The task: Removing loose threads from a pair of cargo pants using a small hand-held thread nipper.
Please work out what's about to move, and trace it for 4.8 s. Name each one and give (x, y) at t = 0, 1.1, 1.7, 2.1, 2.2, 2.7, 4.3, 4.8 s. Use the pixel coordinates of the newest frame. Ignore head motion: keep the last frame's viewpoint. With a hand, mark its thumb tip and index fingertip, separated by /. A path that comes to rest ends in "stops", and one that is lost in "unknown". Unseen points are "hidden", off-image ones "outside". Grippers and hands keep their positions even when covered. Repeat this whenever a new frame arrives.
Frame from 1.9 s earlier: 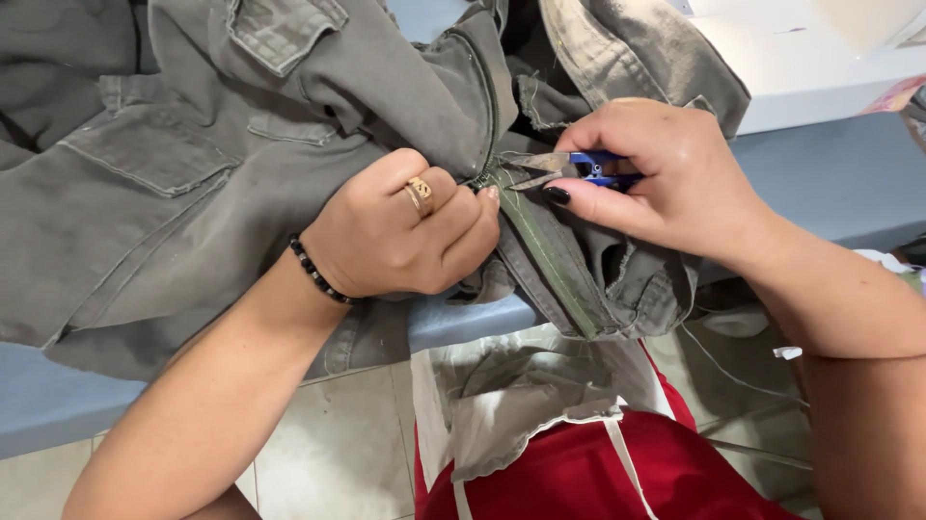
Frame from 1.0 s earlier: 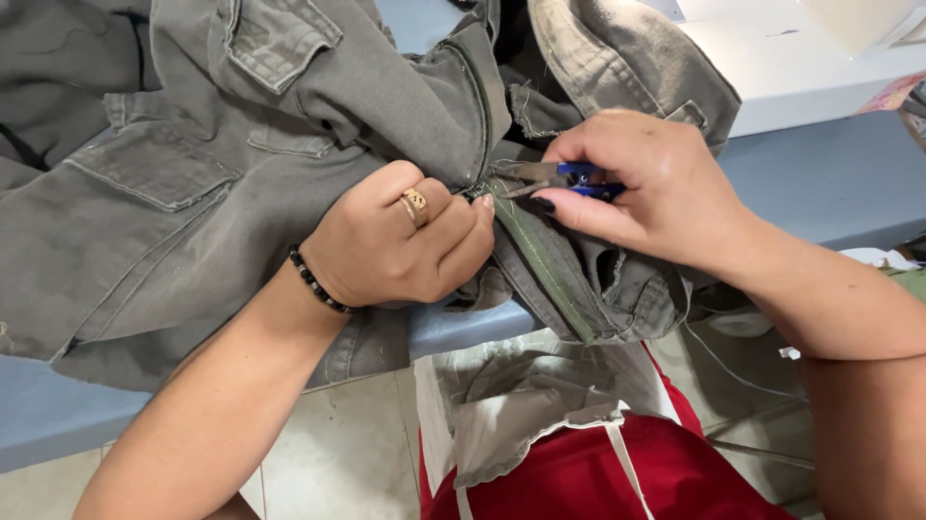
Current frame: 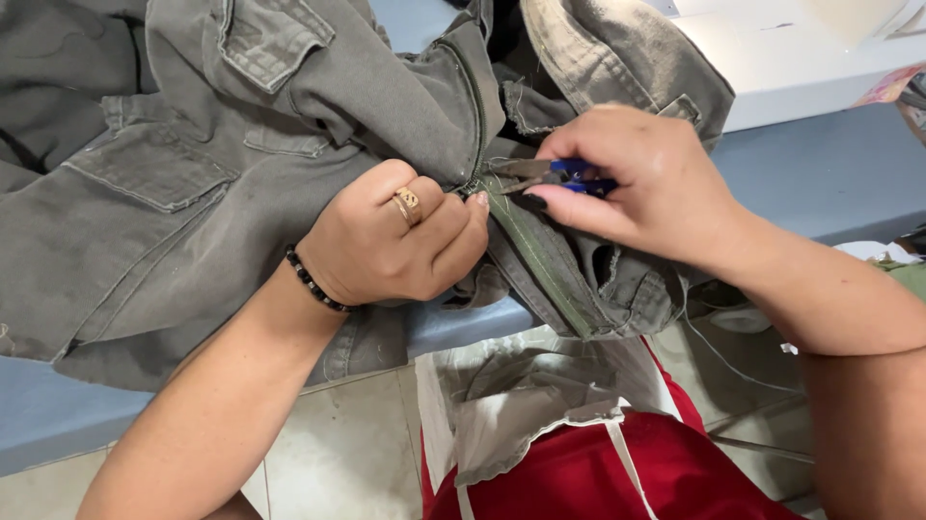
olive-gray cargo pants: (357, 150) (362, 157) (358, 157) (359, 156) (361, 158) (364, 153) (501, 186) (498, 181)
blue-handled thread nipper: (557, 173) (584, 191) (595, 164) (559, 192) (563, 192) (561, 192) hidden hidden
left hand: (479, 205)/(470, 212) (498, 228)/(478, 241) (499, 226)/(477, 241) (496, 220)/(458, 253) (498, 219)/(461, 250) (496, 218)/(454, 254) (530, 102)/(519, 128) (425, 233)/(416, 227)
right hand: (533, 187)/(552, 166) (563, 210)/(554, 195) (581, 209)/(573, 170) (531, 208)/(516, 193) (539, 204)/(532, 193) (529, 204)/(522, 193) (673, 143)/(646, 127) (539, 167)/(544, 179)

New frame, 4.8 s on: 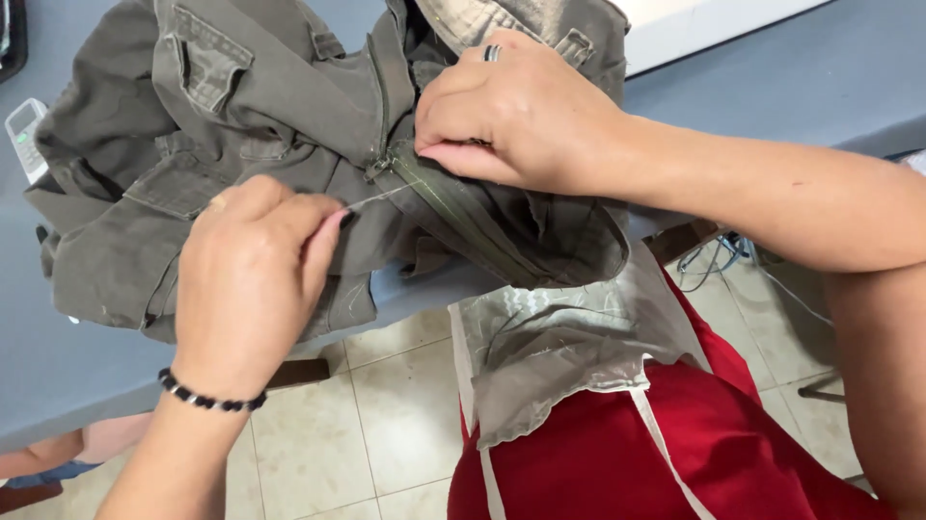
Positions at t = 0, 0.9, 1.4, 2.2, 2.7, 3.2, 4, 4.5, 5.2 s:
olive-gray cargo pants: (354, 166) (324, 172) (317, 175) (316, 173) (318, 168) (309, 172) (286, 183) stops
blue-handled thread nipper: hidden outside outside outside outside outside (481, 145) (462, 152) (465, 150)
left hand: (338, 214)/(338, 210) (391, 139)/(388, 177) (386, 161)/(392, 192) (395, 169)/(405, 173) (440, 187)/(426, 160) (401, 155)/(399, 180) (393, 155)/(403, 165) (399, 151)/(407, 164) (381, 139)/(388, 145)
right hand: (422, 143)/(436, 151) (481, 249)/(481, 248) (493, 200)/(478, 222) (454, 50)/(423, 39) outside outside (468, 164)/(466, 136) (451, 170)/(448, 148) (456, 162)/(455, 147)

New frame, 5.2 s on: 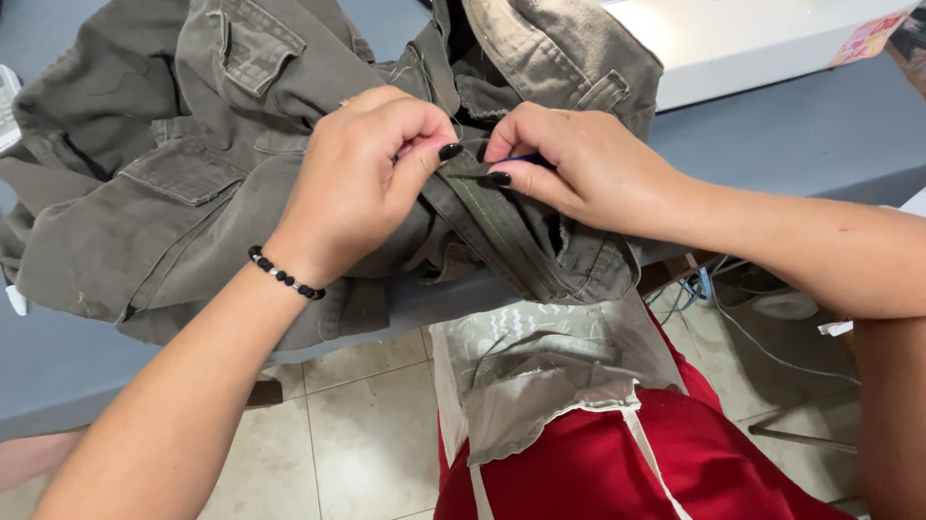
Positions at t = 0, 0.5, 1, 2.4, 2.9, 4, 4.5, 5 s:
olive-gray cargo pants: (354, 165) (354, 160) (346, 167) (346, 172) (345, 165) (294, 122) (291, 135) (321, 126)
blue-handled thread nipper: (506, 163) (530, 148) (537, 150) (557, 139) outside hidden (757, 9) (757, 9)
left hand: (436, 141)/(441, 149) (429, 169)/(383, 208) (471, 186)/(438, 175) (464, 196)/(430, 184) (461, 180)/(457, 173) (409, 80)/(401, 31) (372, 55)/(371, 88) (401, 86)/(398, 93)
right hand: (500, 173)/(498, 160) (521, 163)/(514, 135) (534, 164)/(524, 137) (535, 143)/(530, 134) (744, 10)/outside unknown

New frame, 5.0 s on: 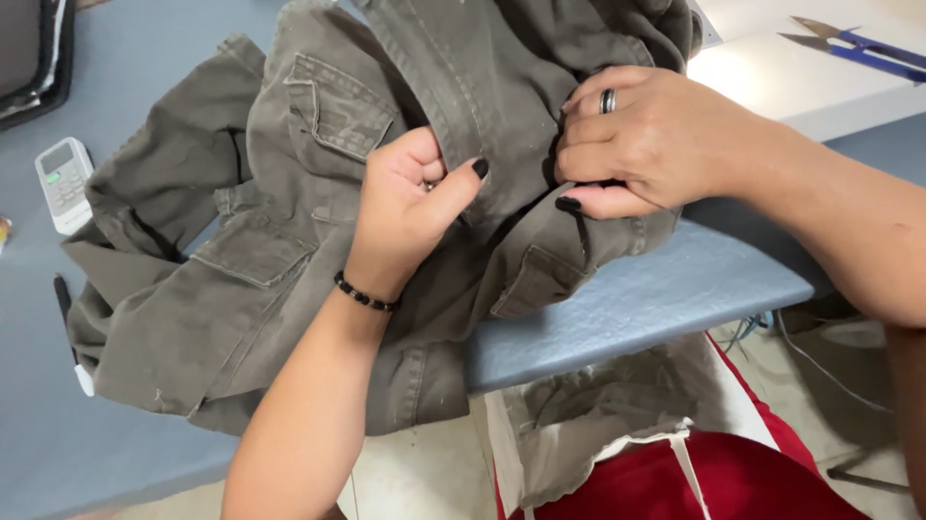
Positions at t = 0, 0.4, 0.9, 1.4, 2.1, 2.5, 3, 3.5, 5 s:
olive-gray cargo pants: (394, 209) (401, 208) (408, 207) (412, 207) (386, 206) (391, 214) (394, 218) (396, 211) (395, 202)
left hand: (480, 166)/(476, 173) (474, 179)/(462, 189) (442, 193)/(405, 188) (451, 187)/(423, 191) (481, 191)/(482, 108) (468, 196)/(486, 108) (463, 202)/(481, 106) (465, 189)/(479, 111) (459, 170)/(465, 111)
right hand: (563, 194)/(575, 173) (565, 188)/(575, 170) (567, 187)/(581, 170) (570, 186)/(589, 168) (506, 127)/(474, 85) (494, 166)/(491, 159) (486, 183)/(494, 185) (503, 171)/(506, 170) (543, 144)/(533, 139)

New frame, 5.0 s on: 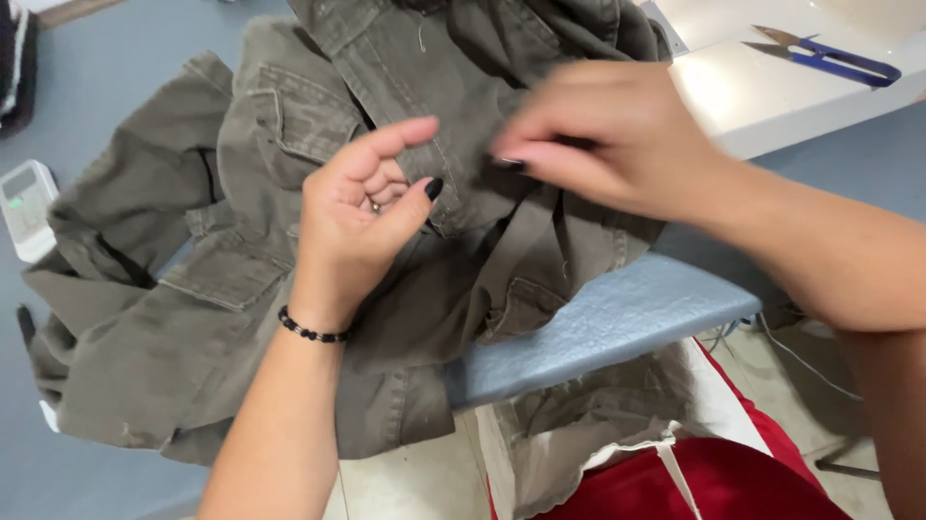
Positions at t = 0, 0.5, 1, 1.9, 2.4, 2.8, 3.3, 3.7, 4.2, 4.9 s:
olive-gray cargo pants: (365, 220) (363, 233) stops
blue-handled thread nipper: (823, 58) (823, 59) (823, 60) (505, 174) (504, 172) (496, 167) (471, 182) stops
left hand: (429, 185)/(432, 125) (419, 193)/(433, 154) (420, 191)/(438, 150) (430, 196)/(436, 156) (427, 198)/(436, 154) (417, 201)/(431, 152) (427, 197)/(440, 149) stops

